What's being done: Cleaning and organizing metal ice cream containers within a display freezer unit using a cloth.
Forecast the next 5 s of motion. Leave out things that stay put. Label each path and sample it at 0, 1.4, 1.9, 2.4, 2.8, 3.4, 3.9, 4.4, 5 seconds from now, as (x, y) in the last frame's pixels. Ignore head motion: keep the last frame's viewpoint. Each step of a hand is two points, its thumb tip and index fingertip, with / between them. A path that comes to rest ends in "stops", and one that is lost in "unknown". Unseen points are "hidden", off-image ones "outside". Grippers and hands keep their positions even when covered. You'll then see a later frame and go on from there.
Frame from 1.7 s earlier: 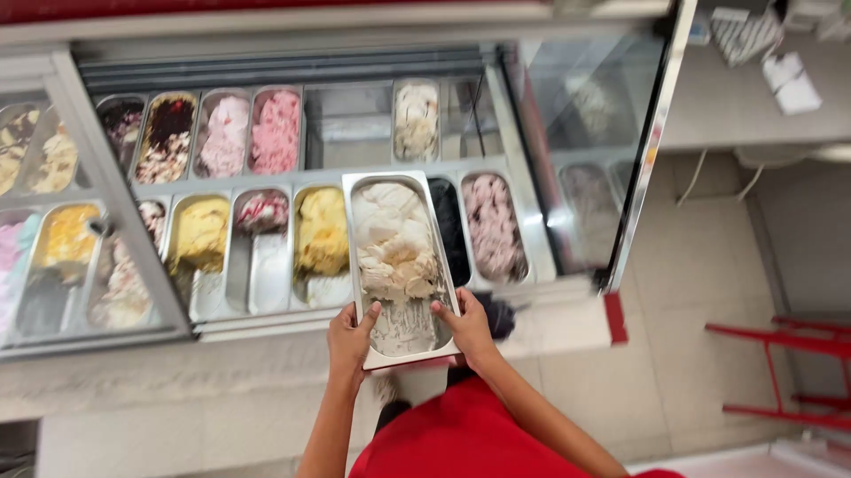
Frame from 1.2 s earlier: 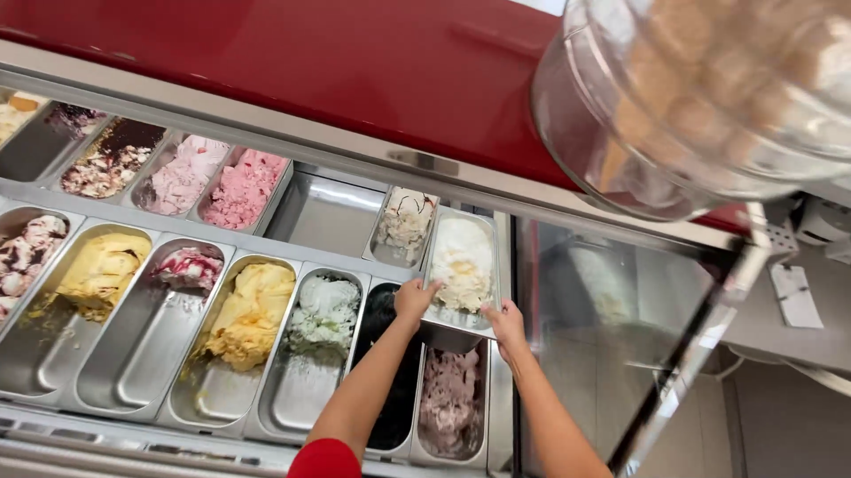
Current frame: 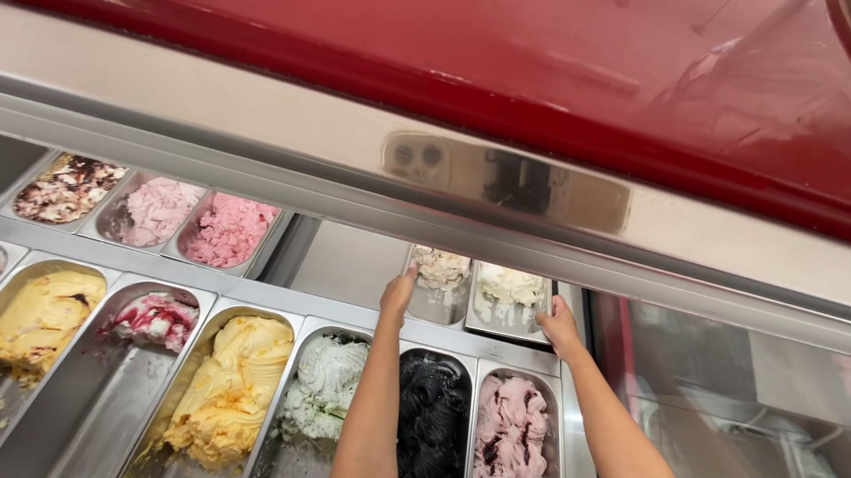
metal tub of white ice cream: (509, 297) (492, 294) stops
left hand: (418, 266)/(407, 282) outside unknown
right hand: (539, 320)/(539, 307) outside outside unknown

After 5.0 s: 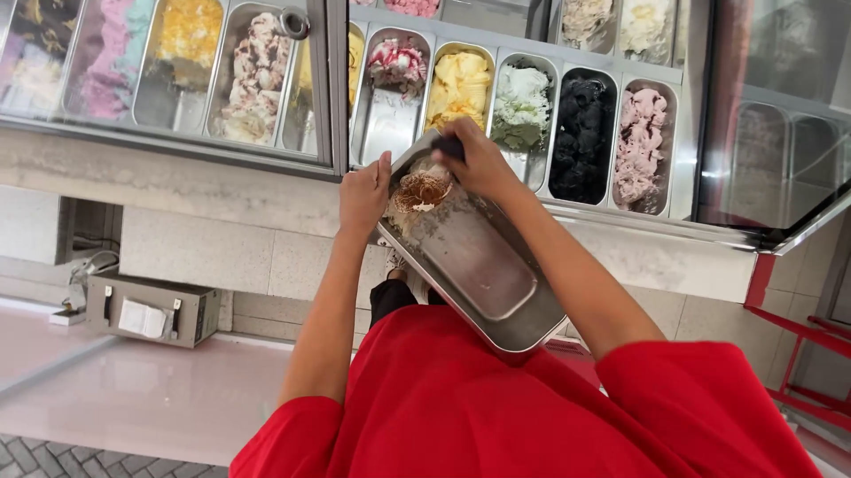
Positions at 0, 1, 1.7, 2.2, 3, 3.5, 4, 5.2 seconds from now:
metal tub of cocoa-dusted cream ice cream: (472, 246) (470, 235) (496, 227) (500, 230) (500, 247) (502, 249) (503, 253) (489, 226)
dark cloth: (449, 146) (417, 129) (627, 321) (609, 275) (550, 309) (529, 293) (443, 303) (621, 258)
left hand: (391, 157)/(383, 185) (395, 150)/(387, 181) (400, 172)/(393, 198) (413, 192)/(391, 210) (411, 212)/(395, 231) (412, 229)/(405, 247) (410, 230)/(401, 250) (436, 163)/(429, 159)
right hand: (431, 158)/(444, 135) (404, 147)/(410, 128) (642, 294)/(647, 298) (580, 278)/(596, 277) (539, 283)/(548, 285) (514, 303)/(519, 287) (428, 314)/(432, 301) (615, 260)/(628, 248)

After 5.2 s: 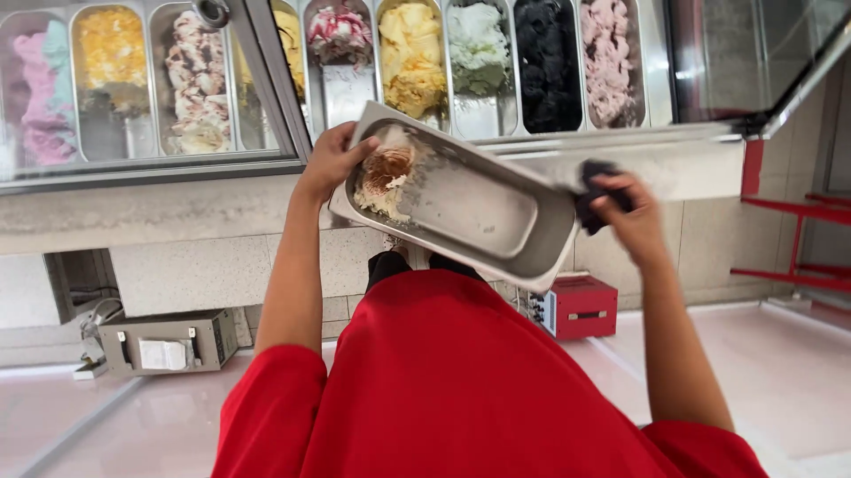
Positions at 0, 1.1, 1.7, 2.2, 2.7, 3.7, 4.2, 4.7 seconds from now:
metal tub of cocoa-dusted cream ice cream: (456, 195) (413, 200) (387, 220) (393, 243) (438, 211) (499, 181) (505, 172) (507, 164)
dark cloth: (600, 195) (482, 88) (413, 105) (359, 186) (602, 130) (521, 209) (487, 243) (477, 267)
left hand: (388, 142)/(382, 140) (384, 252)/(349, 231) (329, 229)/(316, 205) (339, 238)/(311, 212) (381, 228)/(364, 227) (464, 230)/(450, 245) (467, 220)/(454, 243) (464, 215)/(452, 237)
right hand: (595, 199)/(605, 183) (476, 82)/(489, 73) (407, 124)/(405, 104) (349, 213)/(343, 189) (590, 106)/(598, 97) (505, 236)/(506, 225) (475, 231)/(475, 229) (471, 267)/(469, 265)

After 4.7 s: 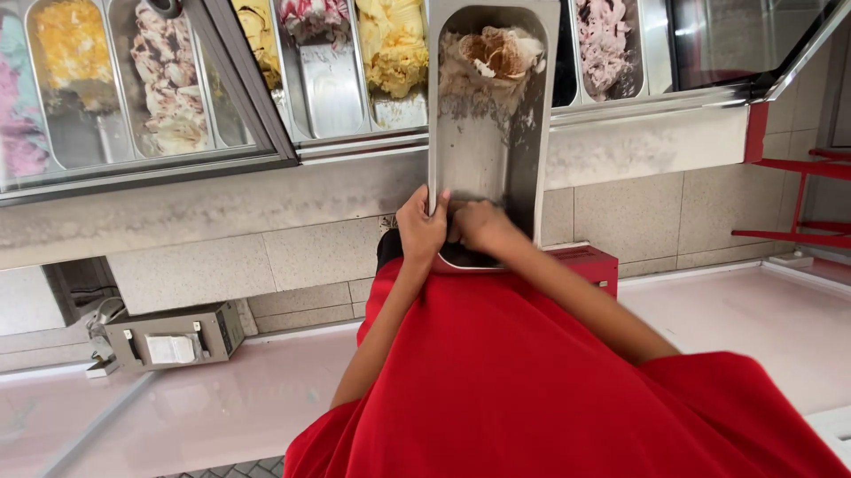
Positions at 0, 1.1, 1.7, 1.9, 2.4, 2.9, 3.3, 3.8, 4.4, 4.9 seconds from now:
metal tub of cocoa-dusted cream ice cream: (489, 133) (383, 232) (358, 276) (340, 297) (379, 252) (413, 175) (426, 156) (398, 175) (393, 196) (557, 91)
dark cloth: (468, 242) (471, 165) (491, 249) (500, 189) (473, 238) (464, 193) (463, 237) (542, 244) (619, 238) (561, 212)
left hand: (447, 189)/(435, 212) (447, 192)/(437, 216) (445, 195)/(435, 216) (447, 194)/(433, 218) (447, 188)/(431, 210) (436, 186)/(433, 205) (439, 181)/(430, 201) (449, 185)/(435, 208) (427, 196)/(429, 167) (443, 177)/(439, 161)
right hand: (461, 242)/(459, 240) (479, 182)/(463, 172) (477, 248)/(465, 239) (492, 195)/(496, 194) (437, 227)/(444, 222) (450, 188)/(454, 175) (455, 239)/(444, 234) (534, 246)/(523, 246) (641, 255)/(607, 246) (555, 196)/(546, 175)

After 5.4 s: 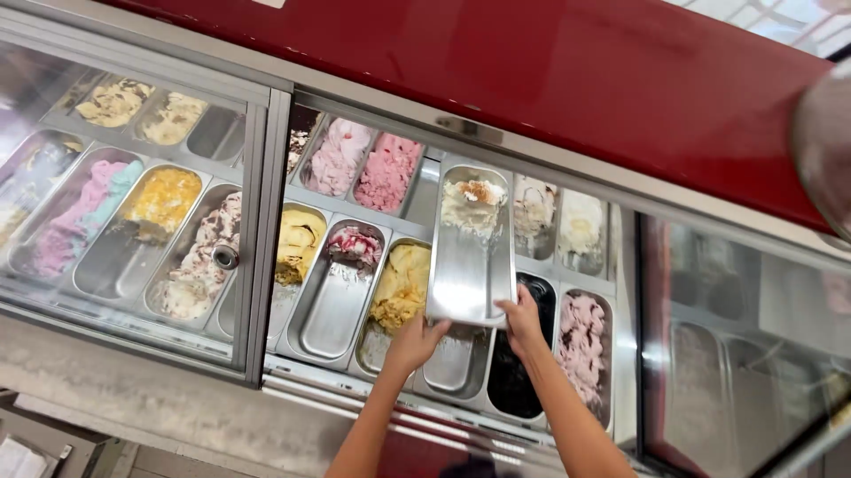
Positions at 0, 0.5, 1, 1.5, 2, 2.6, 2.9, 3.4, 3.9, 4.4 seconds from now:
metal tub of cocoa-dusted cream ice cream: (472, 242) (447, 180) (459, 190) (464, 192) (458, 197) stops
metal tub of peach-orange ice cream: hidden hidden hidden hidden hidden hidden hidden outside outside (254, 313)
left hand: (454, 324)/(431, 331) (358, 323)/(351, 331) (369, 315)/(364, 318) (364, 269)/(375, 271) (384, 220)/(389, 227) (393, 270)/(405, 261) (270, 322)/(288, 289) outside outside (205, 313)/(215, 314)
right hand: (494, 303)/(504, 287) (480, 216)/(487, 208) (501, 208)/(504, 206) (502, 213)/(504, 217) (498, 221)/(504, 227) (381, 270)/(354, 269) (223, 287)/(229, 317) outside outside (330, 453)/(353, 449)

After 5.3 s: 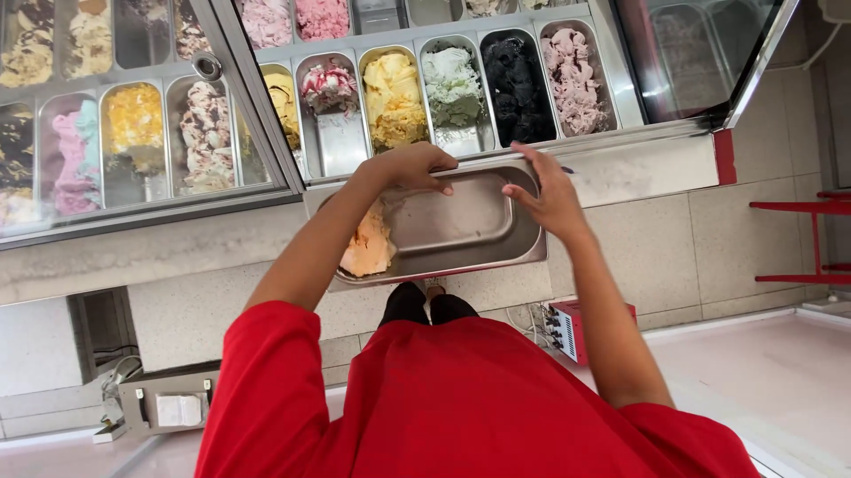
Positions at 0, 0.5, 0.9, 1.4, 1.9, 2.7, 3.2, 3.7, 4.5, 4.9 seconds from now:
metal tub of peach-orange ice cream: (428, 223) (418, 198) (406, 198) (378, 216) (369, 217) (338, 233) (327, 239) (309, 250) (436, 193) (411, 220)
dark cloth: (564, 170) (564, 170) (527, 156) (540, 215) (400, 171) (330, 118) (376, 122) (244, 226) (502, 120) (527, 239)
left hand: (450, 192)/(445, 180) (433, 268)/(429, 278) (426, 246)/(408, 240) (387, 259)/(361, 261) (355, 258)/(333, 246) (315, 246)/(309, 234) (268, 312)/(259, 329) (247, 292)/(250, 307) (369, 274)/(395, 280) (337, 259)/(336, 275)
right hand: (498, 192)/(511, 146) (556, 162)/(531, 156) (497, 194)/(490, 164) (542, 201)/(543, 185) (389, 167)/(396, 150) (314, 133)/(317, 112) (366, 143)/(369, 124) (250, 246)/(241, 221) (478, 106)/(490, 76) (506, 215)/(543, 209)

